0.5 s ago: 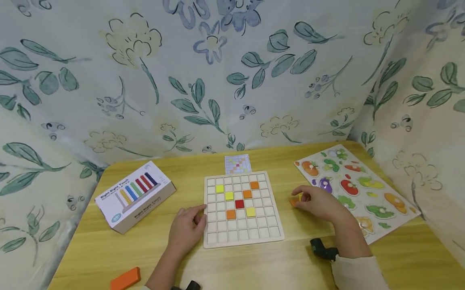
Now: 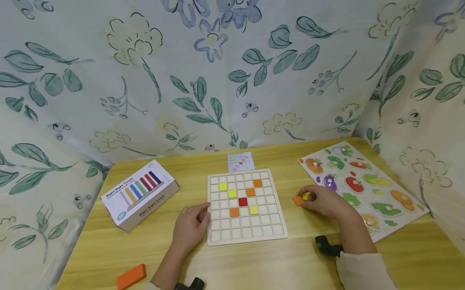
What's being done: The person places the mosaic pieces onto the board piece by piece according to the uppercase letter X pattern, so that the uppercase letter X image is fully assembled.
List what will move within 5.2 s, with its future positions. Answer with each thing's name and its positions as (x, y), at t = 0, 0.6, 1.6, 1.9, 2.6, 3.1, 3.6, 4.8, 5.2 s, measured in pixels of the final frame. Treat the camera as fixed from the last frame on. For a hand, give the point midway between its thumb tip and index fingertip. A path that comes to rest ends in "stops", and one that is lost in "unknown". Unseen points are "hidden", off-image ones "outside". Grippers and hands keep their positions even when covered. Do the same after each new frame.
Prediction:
orange square tile: (298, 200) (295, 202) (259, 213) (236, 225) (225, 222) stops
yellow square tile: (306, 196) (306, 196) (306, 196) (306, 196) (306, 196) (306, 196) (306, 196) (295, 198) (291, 198)
right hand: (304, 202) (301, 206) (266, 216) (243, 228) (232, 224) (233, 224) (248, 214) (302, 201) (298, 201)

